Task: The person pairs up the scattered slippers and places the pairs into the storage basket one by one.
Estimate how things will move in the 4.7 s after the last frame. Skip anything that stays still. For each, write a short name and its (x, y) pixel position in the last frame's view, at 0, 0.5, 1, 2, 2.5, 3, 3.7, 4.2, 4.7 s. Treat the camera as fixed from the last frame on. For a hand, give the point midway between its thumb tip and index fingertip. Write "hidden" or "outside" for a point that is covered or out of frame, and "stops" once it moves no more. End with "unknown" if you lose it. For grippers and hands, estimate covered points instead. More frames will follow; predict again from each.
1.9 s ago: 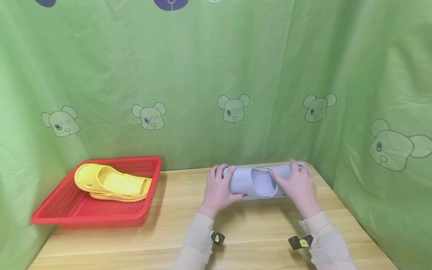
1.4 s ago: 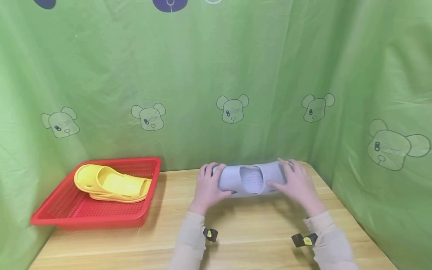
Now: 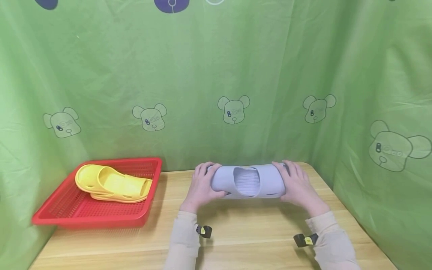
nested pair of lavender slippers: (248, 181) (249, 180) (248, 180) (246, 180) (243, 180) (237, 177) (222, 171) (215, 168) (211, 165)
left hand: (235, 178) (236, 178) (236, 177) (235, 178) (231, 177) (225, 175) (211, 172) (205, 170) (201, 168)
right hand: (287, 180) (288, 179) (287, 178) (283, 179) (278, 179) (272, 178) (265, 179) (258, 183) (252, 188)

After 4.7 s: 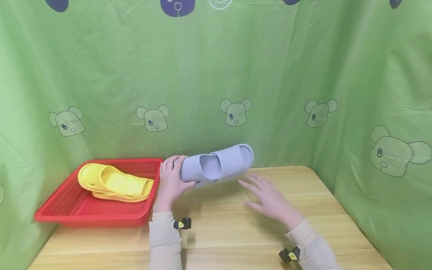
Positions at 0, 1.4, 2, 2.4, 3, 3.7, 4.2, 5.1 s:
nested pair of lavender slippers: (213, 166) (196, 161) (185, 161) (176, 161) (165, 161) (151, 160) (137, 158) (117, 156)
left hand: (202, 169) (185, 165) (173, 165) (164, 166) (153, 166) (137, 165) (123, 164) (102, 161)
right hand: (252, 190) (240, 201) (235, 208) (230, 213) (223, 219) (212, 219) (203, 221) (189, 219)

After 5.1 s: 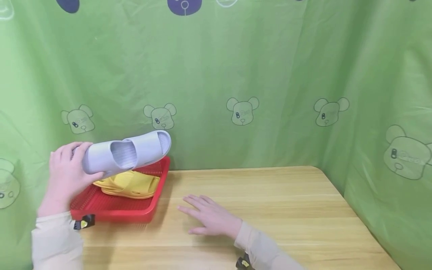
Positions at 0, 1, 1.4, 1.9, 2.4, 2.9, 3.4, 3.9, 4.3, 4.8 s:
nested pair of lavender slippers: (125, 154) (112, 161) (110, 166) (110, 173) (108, 178) (108, 182) (111, 187) (112, 189) stops
left hand: (110, 159) (97, 165) (95, 166) (96, 170) (95, 174) (97, 175) (103, 177) (106, 179) stops
right hand: (194, 218) (177, 212) unknown

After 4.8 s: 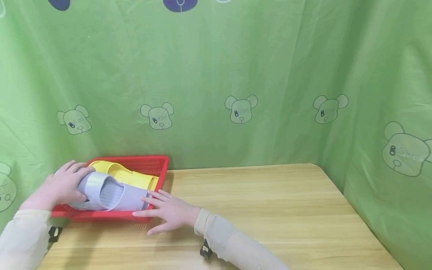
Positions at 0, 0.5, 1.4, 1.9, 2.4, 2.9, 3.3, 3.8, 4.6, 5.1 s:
left hand: (104, 183) (103, 184) (115, 175) (115, 178) (113, 178) (112, 179) (111, 179) (110, 180) (109, 182) (109, 184)

